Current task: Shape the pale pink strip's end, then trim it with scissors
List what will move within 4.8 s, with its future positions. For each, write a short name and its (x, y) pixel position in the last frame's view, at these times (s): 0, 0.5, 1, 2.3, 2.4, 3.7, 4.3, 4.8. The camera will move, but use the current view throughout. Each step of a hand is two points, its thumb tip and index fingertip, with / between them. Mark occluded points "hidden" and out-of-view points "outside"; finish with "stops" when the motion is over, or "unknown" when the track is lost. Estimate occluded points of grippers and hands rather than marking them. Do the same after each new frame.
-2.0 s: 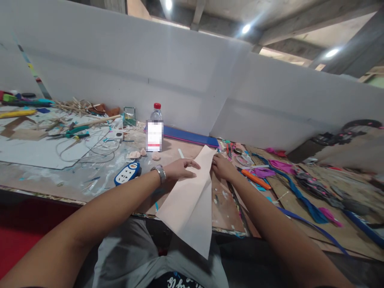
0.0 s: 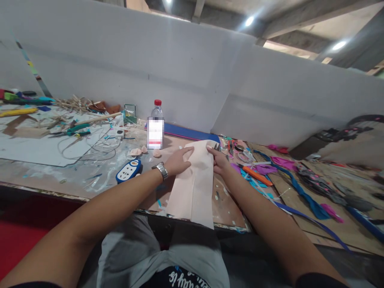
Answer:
pale pink paper strip: (194, 181) (197, 174) (194, 167) (189, 164) (188, 163) (192, 166) stops
pink-handled snip scissors: hidden hidden hidden (211, 158) (209, 157) (197, 237) (199, 223) (199, 222)
left hand: (187, 164)/(194, 147) (189, 165)/(203, 148) (184, 160)/(185, 146) (184, 160)/(184, 147) (184, 160)/(183, 146) (188, 159)/(186, 150) stops
right hand: (205, 149)/(201, 149) (211, 143)/(215, 139) (204, 154)/(207, 151) (212, 146)/(207, 150) (211, 146)/(204, 151) (201, 219)/(187, 222) (202, 206)/(189, 208) (199, 211)/(188, 210)

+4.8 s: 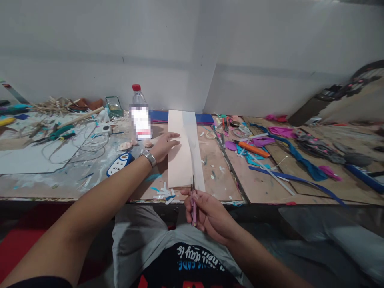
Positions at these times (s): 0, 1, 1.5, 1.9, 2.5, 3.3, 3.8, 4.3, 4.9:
pink-handled snip scissors: (194, 202) (194, 203) (200, 197) (205, 198) stops
left hand: (180, 142)/(180, 136) (181, 142)/(181, 138) (187, 152)/(190, 148) (185, 157)/(189, 148) stops
right hand: (192, 192)/(183, 193) (191, 193)/(186, 197) (199, 186)/(190, 190) (204, 186)/(195, 190) (205, 188)/(198, 191) (206, 188)/(199, 192) stops

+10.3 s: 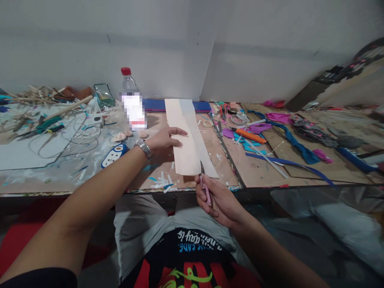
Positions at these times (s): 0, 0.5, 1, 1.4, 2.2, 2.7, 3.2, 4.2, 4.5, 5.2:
pale pink paper strip: (187, 138) (187, 138) (187, 138) (187, 139) (187, 139) (188, 140) (188, 140) (188, 143) (188, 144) (188, 146)
right hand: (203, 175)/(196, 181) (204, 172)/(195, 181) (203, 173)/(196, 182) (202, 173)/(196, 182) (204, 171)/(196, 181) (203, 170)/(200, 189) (202, 172)/(196, 182) (204, 169)/(201, 186) (204, 169)/(201, 185) (204, 169)/(200, 182)

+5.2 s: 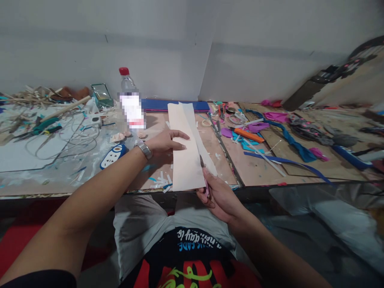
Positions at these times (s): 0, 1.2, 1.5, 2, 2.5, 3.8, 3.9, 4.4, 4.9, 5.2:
right hand: (203, 168)/(200, 181) (203, 169)/(200, 182) (202, 170)/(201, 182) (203, 170)/(200, 183) (204, 170)/(200, 181) (203, 170)/(195, 178) (203, 171)/(194, 179) (205, 169)/(193, 178) (205, 167)/(194, 174) (204, 168)/(192, 174)

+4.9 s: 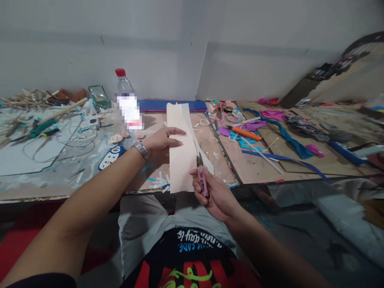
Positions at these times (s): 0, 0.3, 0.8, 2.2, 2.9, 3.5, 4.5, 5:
right hand: (203, 166)/(192, 173) (202, 167)/(190, 173) (198, 170)/(190, 172) (203, 172)/(200, 170) (203, 169)/(206, 183) (202, 170)/(201, 182) (200, 171)/(200, 186) (201, 172)/(200, 185)

